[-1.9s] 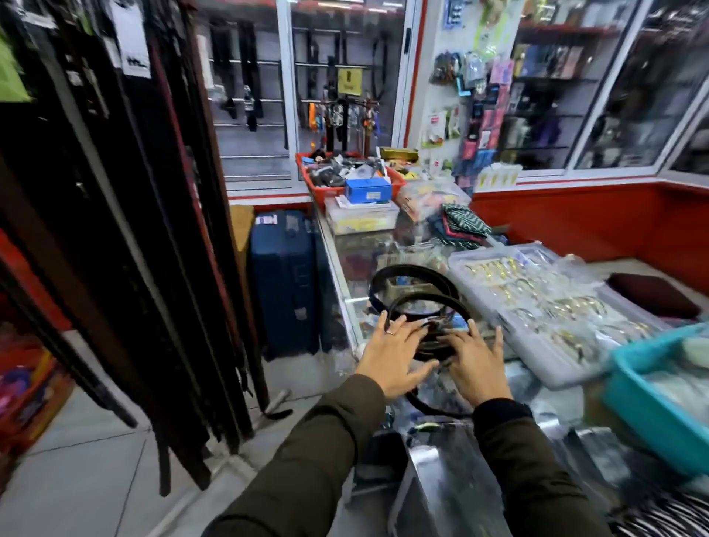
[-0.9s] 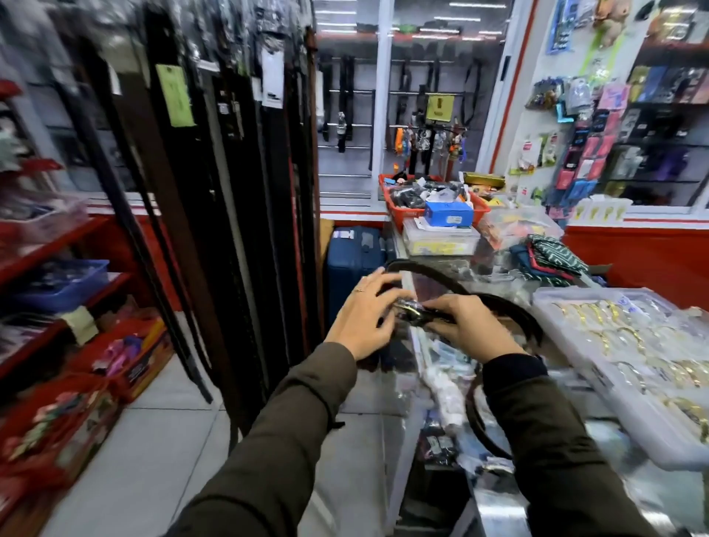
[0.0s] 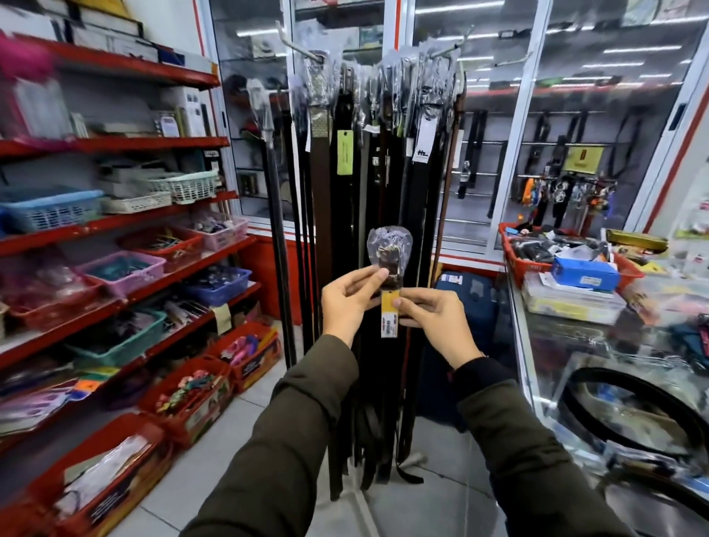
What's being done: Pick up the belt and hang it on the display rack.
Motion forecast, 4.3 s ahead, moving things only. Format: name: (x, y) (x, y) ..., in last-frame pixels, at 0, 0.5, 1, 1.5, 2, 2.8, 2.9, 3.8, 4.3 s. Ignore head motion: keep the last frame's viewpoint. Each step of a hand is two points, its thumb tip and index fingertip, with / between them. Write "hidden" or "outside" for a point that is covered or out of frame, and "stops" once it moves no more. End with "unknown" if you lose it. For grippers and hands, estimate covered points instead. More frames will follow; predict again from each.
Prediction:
black belt with yellow tag: (379, 371) (324, 300) (296, 247) (287, 238) (306, 247) (319, 256) stops
black belt with yellow tag: (659, 487) (659, 487) (659, 487) (659, 487) (659, 487) (659, 487) (659, 487) (708, 535) (521, 445)
left hand: (383, 278)/(379, 272) (315, 182)/(316, 179) (278, 89)/(278, 90) (275, 82)/(276, 85) (294, 124)/(298, 116) (476, 340)/(469, 297) (515, 385)/(512, 340) outside (521, 420)/(487, 364)
right hand: (397, 301)/(394, 291) (330, 180)/(330, 174) (295, 88)/(296, 88) (290, 81)/(288, 83) (303, 132)/(307, 115) (518, 358)/(530, 313) (571, 414)/(584, 365) outside (566, 462)/(548, 437)

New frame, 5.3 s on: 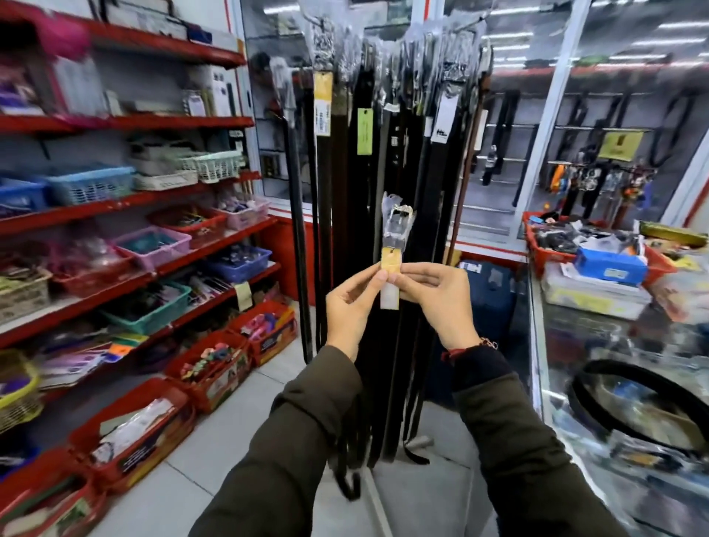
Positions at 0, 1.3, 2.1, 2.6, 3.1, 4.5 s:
black belt with yellow tag: (377, 354) (320, 197) (354, 140) stops
black belt with silver buckle: (642, 404) (642, 404) (642, 404) (642, 404) (653, 387) (463, 349)
left hand: (381, 277)/(382, 265) (310, 102)/(311, 102) (436, 246)/(431, 209) (563, 361)/(561, 321) (620, 451)/(609, 412) (465, 290)/(462, 284)
right hand: (391, 275)/(395, 268) (324, 98)/(327, 92) (459, 245)/(472, 212) (602, 375)/(615, 347) (666, 460)/(651, 446) (471, 309)/(479, 299)

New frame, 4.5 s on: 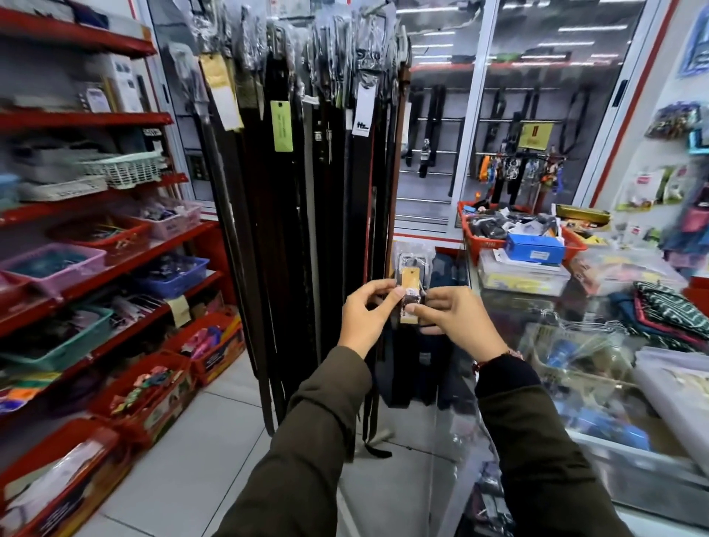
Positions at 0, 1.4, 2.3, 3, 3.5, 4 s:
black belt with silver buckle: (401, 354) (384, 180) (377, 204) stops
left hand: (401, 290)/(397, 283) (383, 72)/(380, 65) (381, 94)/(379, 36) (343, 111)/(340, 58) (239, 97)/(221, 37) (233, 98)/(220, 47)
right hand: (408, 310)/(415, 298) (403, 62)/(411, 50) (394, 99)/(407, 47) (367, 110)/(382, 54) (267, 117)/(272, 55) (246, 127)/(236, 65)

